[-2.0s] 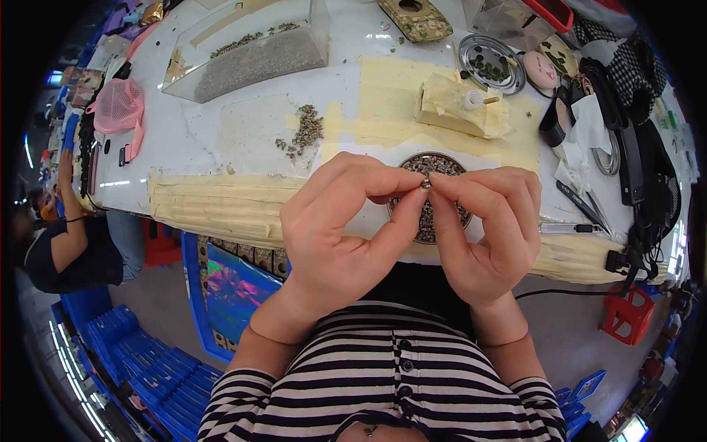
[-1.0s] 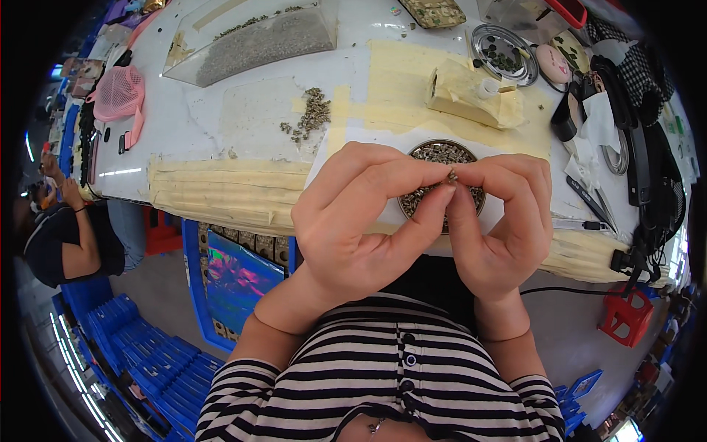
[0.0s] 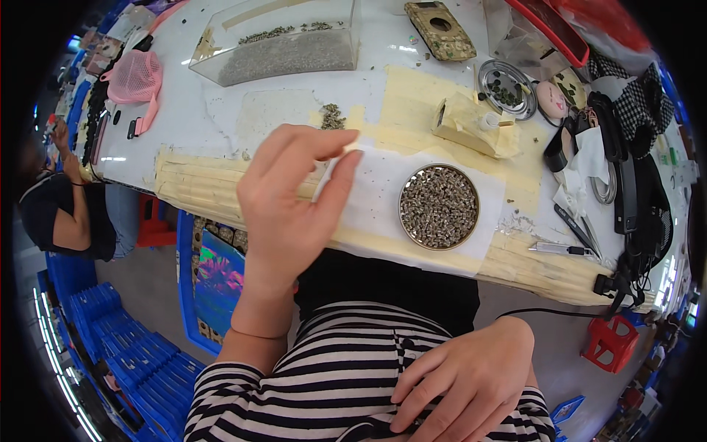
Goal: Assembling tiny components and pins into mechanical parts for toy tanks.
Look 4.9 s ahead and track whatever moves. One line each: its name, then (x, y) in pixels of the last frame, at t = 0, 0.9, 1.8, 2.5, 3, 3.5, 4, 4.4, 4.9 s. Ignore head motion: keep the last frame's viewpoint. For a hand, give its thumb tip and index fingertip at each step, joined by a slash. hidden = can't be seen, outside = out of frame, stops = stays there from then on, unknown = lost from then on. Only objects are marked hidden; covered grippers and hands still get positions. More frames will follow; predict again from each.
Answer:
tiny olive-tan tank part: hidden hidden (439, 196) (449, 202) (446, 203) (441, 208) (438, 196) (454, 220) (454, 218)
left hand: (345, 158)/(348, 138) (312, 148)/(313, 136) (426, 208)/(429, 187) (435, 209)/(442, 190) (434, 212)/(437, 195) (427, 218)/(429, 200) (427, 210)/(430, 190) (437, 227)/(450, 209) (437, 226)/(445, 206)
right hand: outside (468, 344)/(460, 314) (439, 203)/(451, 195) (444, 207)/(457, 201) (441, 206)/(455, 201) (438, 207)/(452, 204) (440, 211)/(444, 193) (453, 214)/(453, 217) (452, 215)/(455, 216)

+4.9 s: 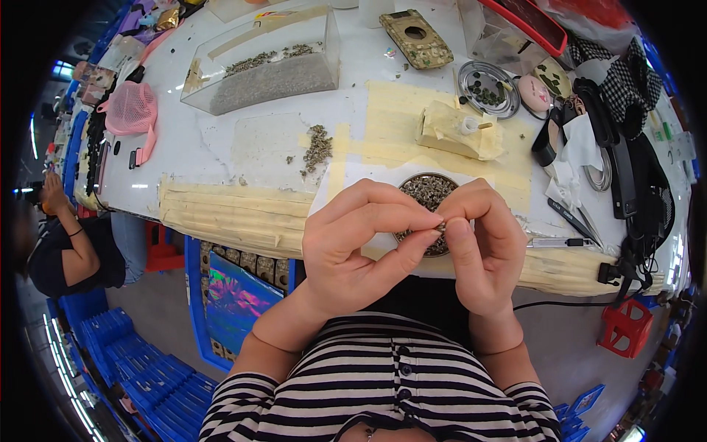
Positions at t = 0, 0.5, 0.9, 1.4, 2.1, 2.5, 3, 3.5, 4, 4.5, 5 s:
tiny olive-tan tank part: (442, 225) (425, 203) (429, 205) (436, 212) (440, 214) (441, 215) (441, 217) (439, 213) (441, 219) (439, 219) (447, 211)
left hand: (426, 234)/(430, 215) (410, 212)/(412, 194) (414, 216)/(416, 199) (420, 218)/(427, 203) stops
right hand: (440, 222)/(444, 223) (437, 214)/(432, 199) (435, 214)/(433, 203) (436, 213)/(445, 205) (433, 216)/(437, 205) (435, 217)/(445, 205) (432, 217)/(436, 206) (435, 214)/(447, 204) (433, 216)/(439, 210) (432, 218)/(438, 212) (440, 215)/(453, 208)

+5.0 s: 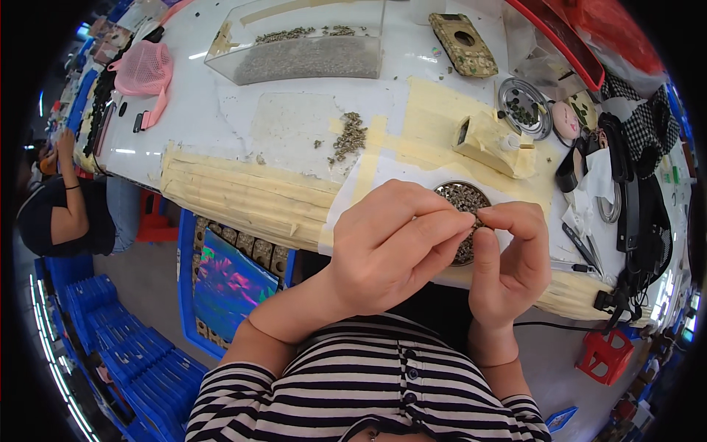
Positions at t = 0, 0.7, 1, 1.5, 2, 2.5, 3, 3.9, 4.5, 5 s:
tiny olive-tan tank part: (317, 144) (317, 144) (317, 144) (317, 144) (342, 169) (379, 205) (426, 255) (447, 223) (426, 175) (455, 196)
left hand: (452, 227)/(466, 215) (304, 152)/(305, 136) (301, 149)/(313, 132) (307, 147)/(302, 143) (301, 147)/(297, 145) (302, 150)/(297, 147) (411, 256)/(409, 244) (429, 239)/(439, 217) (410, 182)/(416, 168) (434, 200)/(443, 188)
right hand: (468, 226)/(483, 221) (493, 230)/(502, 225) (466, 262)/(471, 255) outside outside outside (414, 272)/(433, 248) (447, 227)/(452, 213) outside (462, 215)/(460, 194)

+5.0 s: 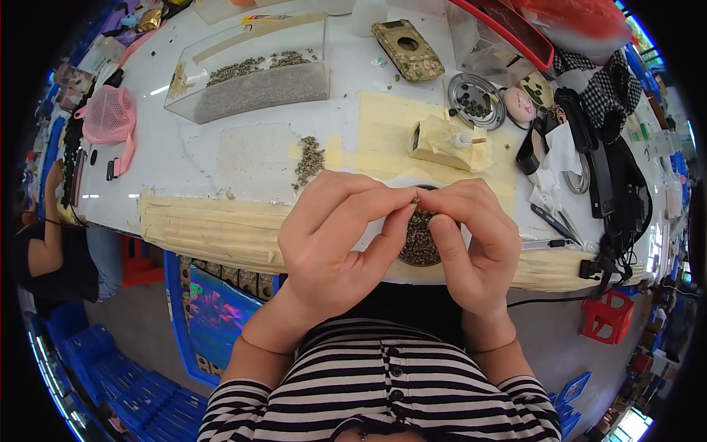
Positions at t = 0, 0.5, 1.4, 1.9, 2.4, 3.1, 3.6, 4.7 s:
tiny olive-tan tank part: (416, 200) (423, 202) (434, 206) (426, 185) (444, 204) (432, 200) (442, 211) (427, 189)
left hand: (398, 207)/(403, 195) (410, 227)/(426, 210) (410, 216)/(419, 202) (410, 195)/(415, 179) (426, 210)/(438, 193) (410, 204)/(421, 192) (421, 214)/(435, 202) (408, 198)/(417, 184)
right hand: (426, 217)/(421, 198) (425, 222)/(426, 217) (442, 219)/(447, 205) (493, 169)/(500, 154) (443, 209)/(442, 202) (453, 208)/(462, 199) (439, 215)/(445, 209) (498, 165)/(507, 150)

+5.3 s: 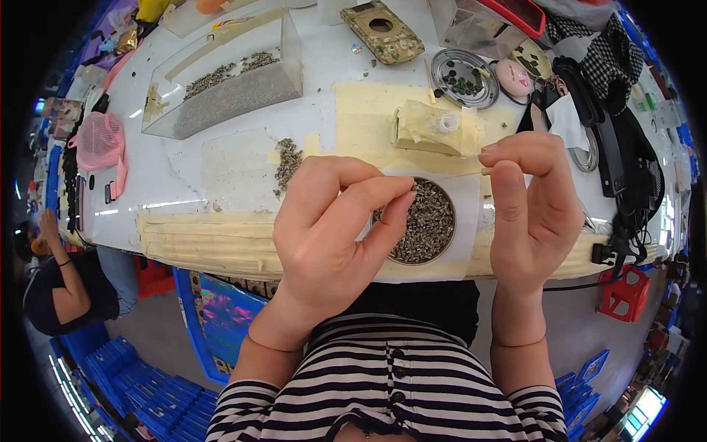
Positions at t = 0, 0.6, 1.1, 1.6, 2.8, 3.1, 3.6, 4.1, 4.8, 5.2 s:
tiny olive-tan tank part: (414, 187) (417, 189) (413, 189) (409, 195) (414, 194) (407, 204) (370, 214) (370, 206) (425, 217) (422, 208)
thin glue needle with tan handle: (485, 171) (466, 173) (486, 157) (465, 125) stops
left hand: (396, 199)/(399, 183) (398, 201)/(401, 184) (395, 201)/(397, 185) (392, 202)/(397, 182) (397, 203)/(398, 188) (394, 209)/(394, 195) (363, 221)/(359, 210) (364, 213)/(359, 199) (404, 222)/(414, 208) (408, 217)/(414, 199)
right hand: (482, 160)/(491, 160) (463, 161)/(475, 166) (484, 147)/(495, 154) (476, 145)/(484, 134) (424, 221)/(426, 187) (470, 223)/(481, 180) unknown

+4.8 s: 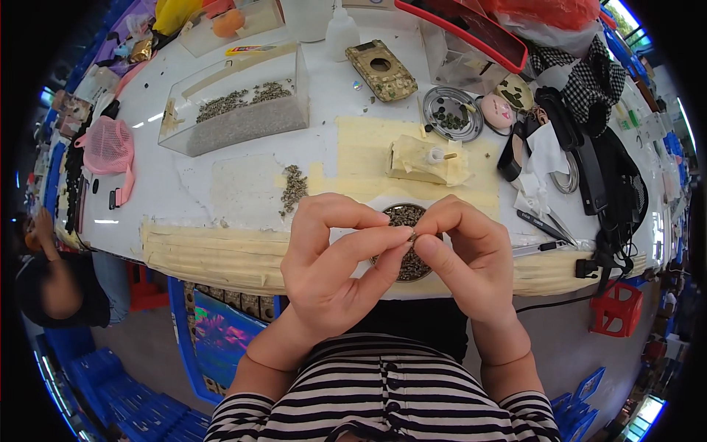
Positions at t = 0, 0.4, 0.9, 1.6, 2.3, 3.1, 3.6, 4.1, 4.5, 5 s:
tiny olive-tan tank part: (413, 236) (410, 229) (404, 221) (397, 220) (400, 221) (402, 230) (407, 229) stops
thin glue needle with tan handle: (449, 156) (449, 156) (449, 156) (470, 200) (461, 198) (448, 156) stops
left hand: (394, 242)/(403, 228) (398, 238)/(403, 220) (391, 229)/(394, 214) (386, 231)/(389, 214) (390, 232)/(392, 214) (392, 234)/(395, 219) (395, 236)/(399, 222) (398, 234)/(406, 219) (401, 246)/(415, 233) (398, 236)/(401, 224)
right hand: (418, 244)/(413, 229) (425, 235)/(420, 219) (431, 225)/(429, 201) (465, 191)/(471, 190) (460, 185)/(467, 188) (403, 233)/(406, 228) (409, 243)/(408, 221) (418, 234)/(423, 221) (417, 248)/(414, 231) (410, 238)/(414, 219)

